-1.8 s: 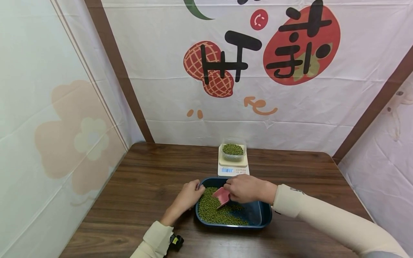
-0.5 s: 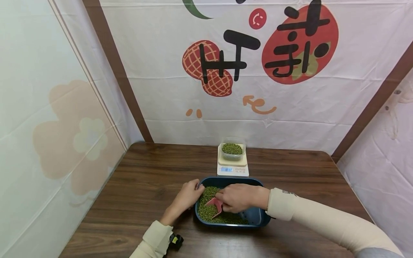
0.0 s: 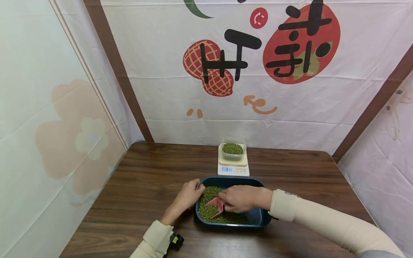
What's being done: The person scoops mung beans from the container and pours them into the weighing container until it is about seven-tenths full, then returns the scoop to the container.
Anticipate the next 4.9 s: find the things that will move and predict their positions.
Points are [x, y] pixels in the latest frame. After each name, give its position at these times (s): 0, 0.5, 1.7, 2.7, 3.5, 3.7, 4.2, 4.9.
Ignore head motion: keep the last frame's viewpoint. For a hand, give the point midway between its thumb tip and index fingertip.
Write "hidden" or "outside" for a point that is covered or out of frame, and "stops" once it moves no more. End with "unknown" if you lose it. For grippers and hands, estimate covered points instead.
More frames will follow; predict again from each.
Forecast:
pink plastic scoop: [216, 206] [216, 206] [219, 197] [226, 185] [231, 173] [231, 171] [235, 163] [240, 156]
right hand: [215, 205] [216, 204] [223, 196] [231, 184] [235, 173] [235, 172] [238, 165] [242, 159]

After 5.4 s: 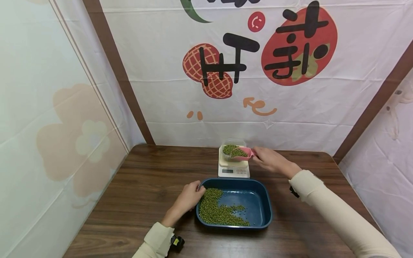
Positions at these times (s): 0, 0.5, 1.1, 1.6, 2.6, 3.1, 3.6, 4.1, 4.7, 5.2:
pink plastic scoop: [243, 153] [244, 150] [245, 149] [245, 148] [246, 147] stops
right hand: [243, 157] [245, 153] [245, 152] [245, 151] [247, 149] [247, 148] stops

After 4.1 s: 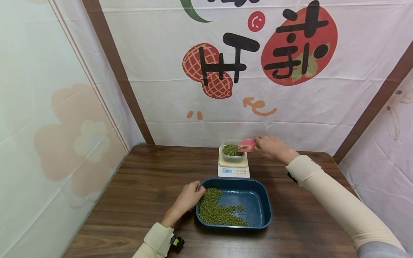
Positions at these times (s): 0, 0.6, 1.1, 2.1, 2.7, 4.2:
pink plastic scoop: [248, 145] [249, 145] [249, 146] [240, 161] [229, 180] [220, 203]
right hand: [248, 146] [249, 146] [250, 148] [243, 164] [235, 181] [225, 203]

